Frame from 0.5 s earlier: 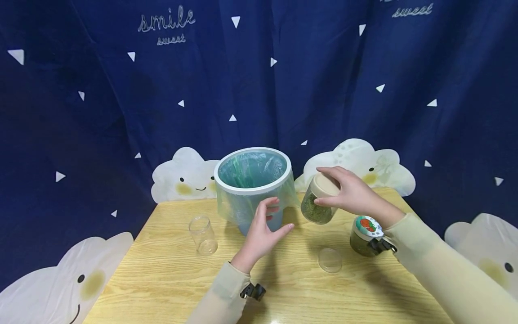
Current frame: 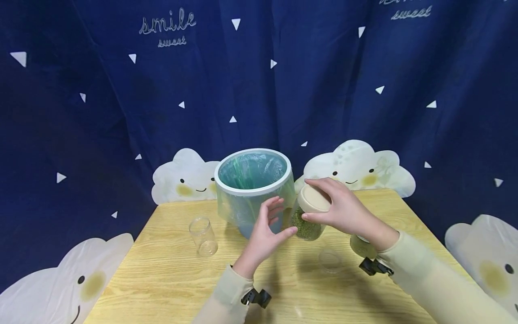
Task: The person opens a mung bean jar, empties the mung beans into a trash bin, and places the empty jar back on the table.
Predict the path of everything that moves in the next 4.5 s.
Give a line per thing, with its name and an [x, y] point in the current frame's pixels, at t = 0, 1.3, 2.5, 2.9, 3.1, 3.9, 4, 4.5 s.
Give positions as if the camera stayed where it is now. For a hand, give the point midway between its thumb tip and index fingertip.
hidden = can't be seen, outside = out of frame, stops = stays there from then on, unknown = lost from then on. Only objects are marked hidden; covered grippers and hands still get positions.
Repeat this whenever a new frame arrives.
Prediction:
clear jar of mung beans: [310, 220] [295, 249] [293, 264] [291, 272] [291, 276] [291, 264] stops
beige jar lid: [315, 199] [303, 233] [303, 251] [303, 263] [304, 267] [303, 254] stops
left hand: [289, 211] [305, 246] [306, 260] [304, 268] [304, 273] [300, 263] stops
right hand: [306, 198] [292, 233] [293, 247] [291, 260] [292, 267] [297, 251] stops

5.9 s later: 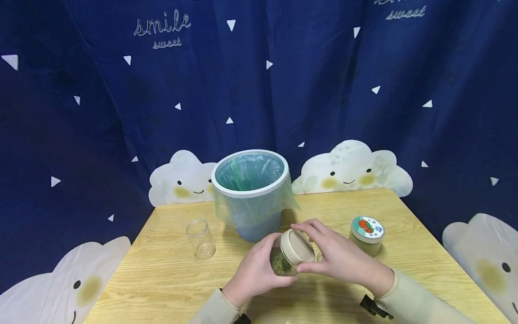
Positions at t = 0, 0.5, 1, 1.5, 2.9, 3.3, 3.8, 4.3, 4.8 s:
beige jar lid: [298, 248] [299, 249] [302, 251] [300, 247] [307, 248] [325, 236] [346, 253] [357, 266] [361, 274]
right hand: [296, 247] [299, 248] [305, 251] [301, 244] [305, 248] [320, 237] [341, 252] [354, 268] [358, 274]

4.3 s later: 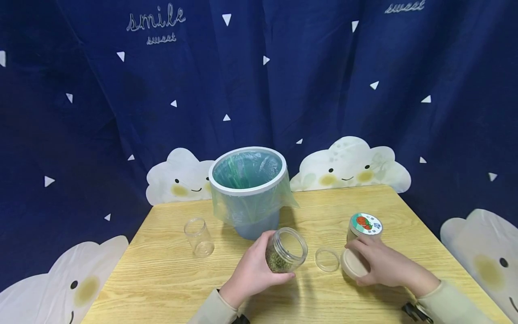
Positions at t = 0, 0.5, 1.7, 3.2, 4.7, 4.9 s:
beige jar lid: [355, 264] [359, 271] [361, 273] stops
right hand: [352, 265] [356, 271] [358, 277] [346, 239] [307, 180] [302, 177]

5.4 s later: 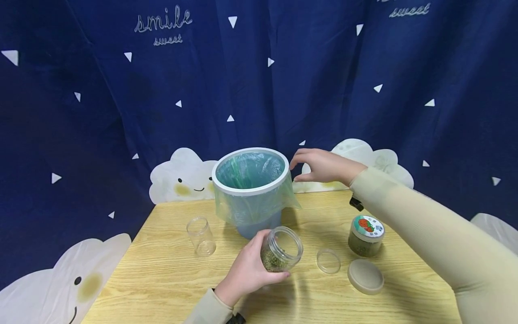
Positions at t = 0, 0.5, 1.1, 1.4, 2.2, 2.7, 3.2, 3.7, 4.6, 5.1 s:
clear jar of mung beans: [281, 250] [280, 250] [278, 250] [278, 249] [268, 240] [249, 224] [232, 205] [221, 191] [212, 175] [211, 171]
left hand: [285, 252] [284, 252] [283, 252] [281, 251] [270, 243] [254, 226] [236, 207] [224, 192] [216, 179] [214, 175]
right hand: [295, 176] [287, 178] stops

